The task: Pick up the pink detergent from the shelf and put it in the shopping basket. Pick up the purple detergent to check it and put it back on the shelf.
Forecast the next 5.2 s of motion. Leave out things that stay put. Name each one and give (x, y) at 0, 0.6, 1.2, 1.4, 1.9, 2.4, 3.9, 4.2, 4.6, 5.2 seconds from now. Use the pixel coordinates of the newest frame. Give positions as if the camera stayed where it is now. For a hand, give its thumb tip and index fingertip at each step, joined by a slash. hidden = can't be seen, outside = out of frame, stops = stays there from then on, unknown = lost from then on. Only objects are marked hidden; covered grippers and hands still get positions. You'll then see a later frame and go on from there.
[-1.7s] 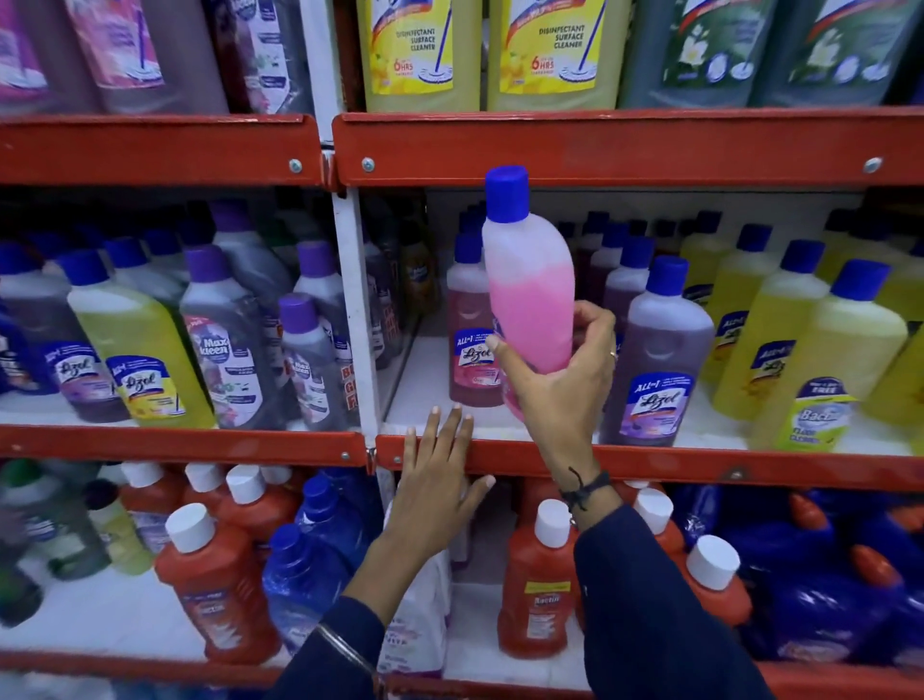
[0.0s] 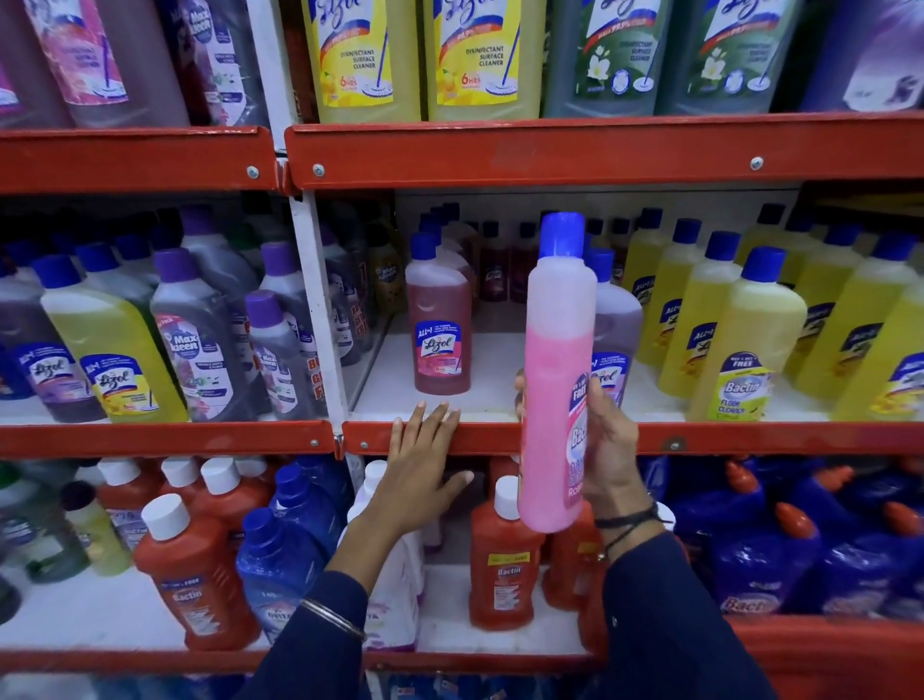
pink Bactin detergent bottle: (557, 378) (802, 547) outside outside outside stops
purple Lizol detergent bottle: (612, 335) (612, 335) (612, 335) (612, 335) (612, 335) (612, 335) (704, 332) (723, 358) (700, 350) (603, 333)
left hand: (472, 465)/(456, 403) (826, 552)/(778, 478) outside/(800, 693) outside outside/(762, 677) (629, 462)/(618, 438) (539, 471)/(529, 405) (540, 467)/(529, 407) (535, 475)/(525, 407) (539, 474)/(525, 400)
right hand: (566, 378)/(527, 368) (785, 587)/(794, 488) outside/(806, 695) outside outside/(796, 692) (760, 462)/(758, 437) (677, 362)/(720, 341) (772, 361)/(683, 340) (723, 347)/(692, 335) (603, 349)/(619, 322)

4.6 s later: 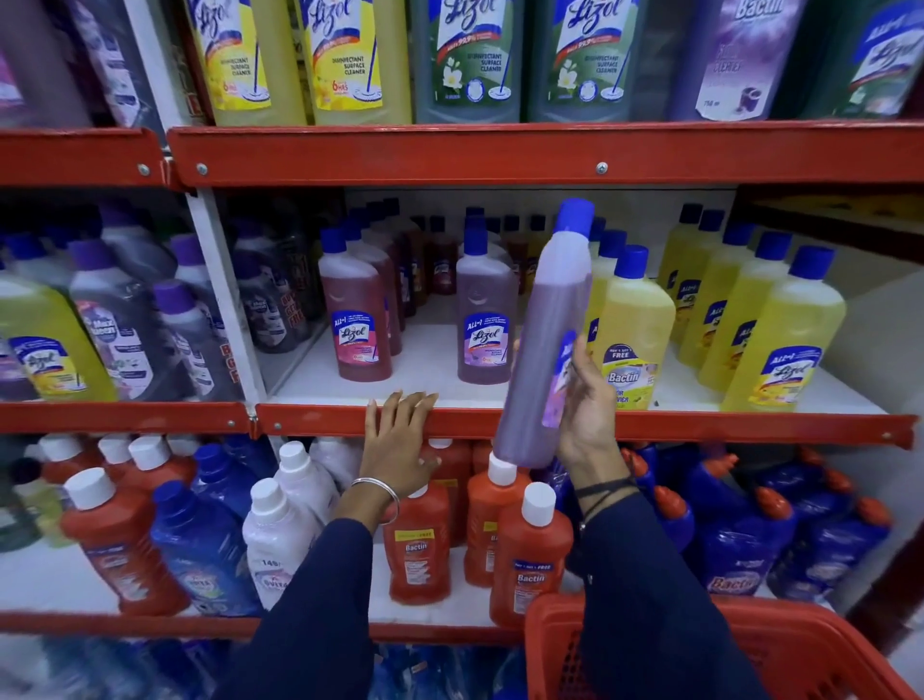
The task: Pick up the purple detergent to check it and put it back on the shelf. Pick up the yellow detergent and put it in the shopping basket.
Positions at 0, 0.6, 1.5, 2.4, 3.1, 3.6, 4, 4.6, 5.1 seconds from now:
purple Lizol detergent bottle: (549, 341) (494, 325) (485, 336) stops
yellow Bactin detergent bottle: (631, 332) (631, 332) (631, 332) (643, 324) (636, 369) (672, 439) (702, 497) (748, 588) outside
left hand: (437, 457)/(430, 394) (444, 457)/(430, 387) (445, 457)/(429, 386) (449, 454)/(423, 389) (452, 451)/(426, 387) (451, 454)/(426, 387) (462, 460)/(441, 402) (746, 588)/(701, 524) outside
right hand: (569, 338)/(541, 327) (492, 340)/(511, 315) (528, 372)/(552, 342) (618, 361)/(659, 325) (649, 390)/(620, 364) unknown

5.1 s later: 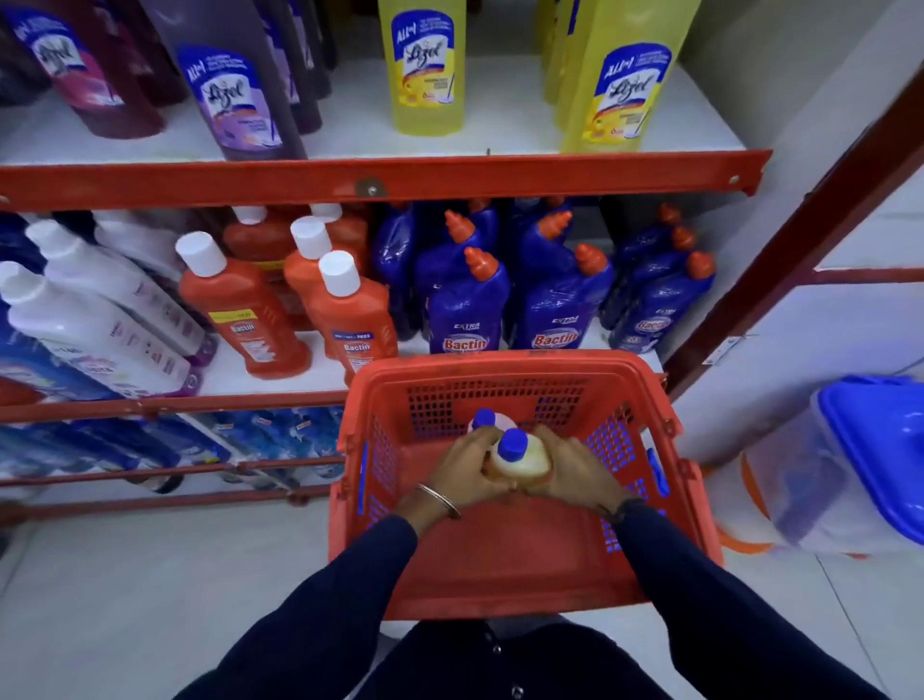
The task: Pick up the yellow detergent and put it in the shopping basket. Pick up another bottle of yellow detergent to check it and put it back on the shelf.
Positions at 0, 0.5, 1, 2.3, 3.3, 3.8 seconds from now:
yellow Bactin detergent bottle: (517, 458) (522, 488) (537, 492) hidden hidden hidden
yellow Lizol detergent bottle: (627, 69) (627, 69) (627, 69) outside outside (642, 28)
left hand: (514, 488)/(506, 442) (516, 512)/(512, 471) (513, 348)/(518, 330) (447, 205)/(426, 131) (444, 221)/(419, 135) (448, 222)/(420, 134)
right hand: (516, 493)/(529, 448) (534, 513)/(526, 467) (568, 348)/(567, 328) (593, 49)/(683, 10) (652, 13)/outside (645, 48)/(657, 24)

